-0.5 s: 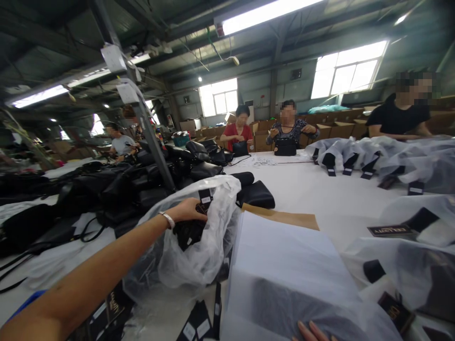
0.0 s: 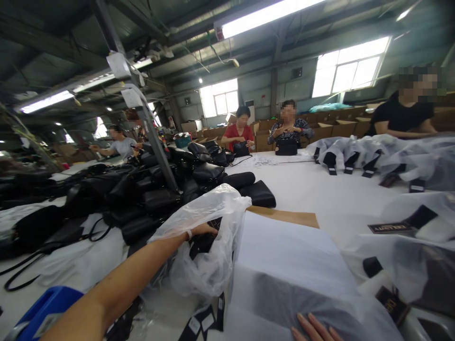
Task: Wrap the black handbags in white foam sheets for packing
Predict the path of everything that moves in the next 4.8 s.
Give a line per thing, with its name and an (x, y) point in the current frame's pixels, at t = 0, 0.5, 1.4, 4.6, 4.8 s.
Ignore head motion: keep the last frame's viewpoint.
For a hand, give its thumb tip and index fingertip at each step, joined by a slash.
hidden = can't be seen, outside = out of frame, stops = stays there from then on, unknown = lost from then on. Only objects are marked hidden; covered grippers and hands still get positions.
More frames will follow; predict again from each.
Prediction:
black handbag: hidden (307, 318) (310, 339) (306, 307) outside
white foam sheet: hidden (302, 311) (305, 329) (305, 298) outside
translucent plastic bag of tags: (191, 238) (190, 238) (176, 249) (184, 240) (184, 240)
bunch of black hang tags: (190, 217) (182, 216) (139, 178) (275, 172) (275, 172)

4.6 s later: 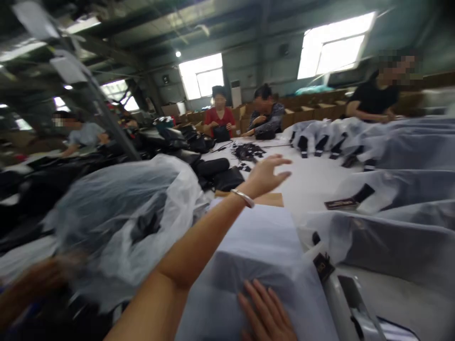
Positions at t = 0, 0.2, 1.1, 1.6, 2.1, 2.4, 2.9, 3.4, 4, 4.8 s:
black handbag: (256, 282) outside (252, 327) (249, 331) (251, 323) (250, 321) (249, 323) (249, 316) (246, 319) (245, 314)
white foam sheet: (256, 275) (261, 331) (253, 315) (251, 318) (251, 308) (250, 307) (247, 312) (252, 314) (248, 319) (249, 313)
left hand: (291, 177)/(292, 167) (292, 285)/(303, 264) (237, 336)/(237, 294) (236, 328)/(234, 320) (233, 305)/(227, 300) (233, 298)/(233, 283) (231, 296)/(243, 281) (248, 326)/(263, 310) (252, 336)/(262, 311) (254, 337)/(263, 310)
right hand: (248, 324)/(239, 302) (247, 337)/(241, 303) (279, 324)/(278, 302) (270, 334)/(264, 302) (273, 316)/(273, 316) (271, 309)/(273, 312) (269, 298)/(271, 299) outside outside outside

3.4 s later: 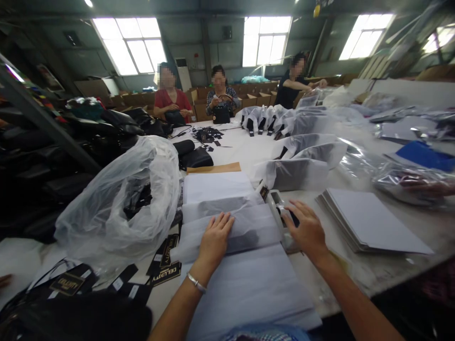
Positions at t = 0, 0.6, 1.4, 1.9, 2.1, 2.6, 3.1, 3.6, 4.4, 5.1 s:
black handbag: (227, 224) (226, 226) (225, 224) (226, 225) (226, 226) (227, 225) (226, 226) (225, 224) (223, 227) (219, 229)
white foam sheet: (229, 223) (227, 225) (227, 223) (227, 225) (228, 226) (228, 225) (226, 226) (225, 224) (221, 224) (219, 225)
strip of clear tape: hidden (302, 241) (308, 241) (238, 212) (234, 211) (239, 209) (239, 209) (239, 209) (239, 209) hidden
strip of clear tape: hidden hidden hidden hidden hidden hidden (291, 230) (299, 244) (227, 225) (204, 209)
right hand: (284, 214)/(283, 208) (302, 229)/(298, 230) (314, 251)/(312, 250) (240, 216)/(243, 217) (238, 213)/(240, 212) (268, 198)/(268, 195) (292, 228)/(290, 230) (303, 249)/(299, 250) (236, 229)/(232, 231) (212, 220)/(203, 214)

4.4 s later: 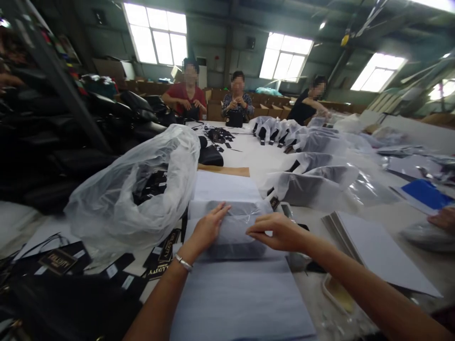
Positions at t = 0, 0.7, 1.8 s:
white foam sheet: (232, 227) (230, 227) (240, 220)
strip of clear tape: (243, 229) (215, 208) hidden
left hand: (219, 220)/(231, 206) (211, 213)/(215, 195) (222, 209)/(222, 197)
right hand: (253, 235)/(247, 237) (223, 221)/(213, 213) (252, 244)/(239, 222)

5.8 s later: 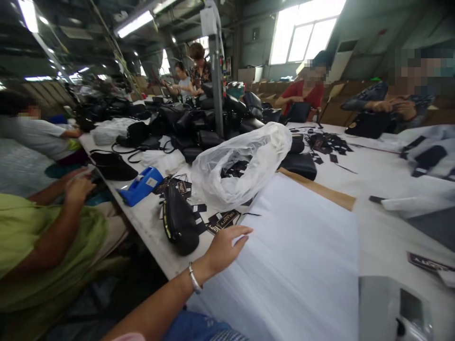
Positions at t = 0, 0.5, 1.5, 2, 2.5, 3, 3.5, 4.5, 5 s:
black handbag with gold zipper: (179, 220) (179, 220) (239, 249) (281, 289) (278, 287) (285, 243) stops
white foam sheet: (291, 265) (291, 265) (291, 265) (291, 265) (291, 265) (291, 265) (272, 268) (273, 267) (264, 292)
left hand: (249, 239)/(256, 232) (155, 192)/(160, 187) (186, 237)/(191, 204) (220, 280)/(233, 243) (227, 272)/(239, 238) (223, 224)/(245, 225) (217, 320)/(234, 297) (216, 301)/(234, 307) (196, 334)/outside

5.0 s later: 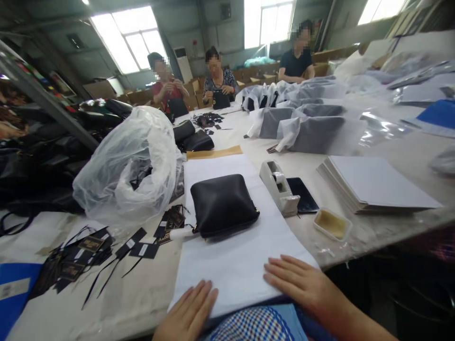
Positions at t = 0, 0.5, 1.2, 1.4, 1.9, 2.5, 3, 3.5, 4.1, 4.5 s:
black handbag with gold zipper: (223, 205) (223, 205) (220, 196) (221, 203) (227, 199) (225, 200) (223, 203) (223, 203) (221, 204) (224, 210)
white foam sheet: (231, 232) (232, 239) (231, 218) (231, 218) (231, 218) (231, 218) (231, 218) (226, 196) (223, 194) (231, 218)
right hand: (283, 286)/(263, 277) (281, 262)/(270, 252) (239, 203)/(242, 186) (242, 211)/(246, 193) (286, 204)/(289, 189) (319, 226)/(325, 220) (255, 172)/(256, 175) (227, 163)/(229, 160) (228, 157)/(225, 157) (242, 187)/(236, 186)

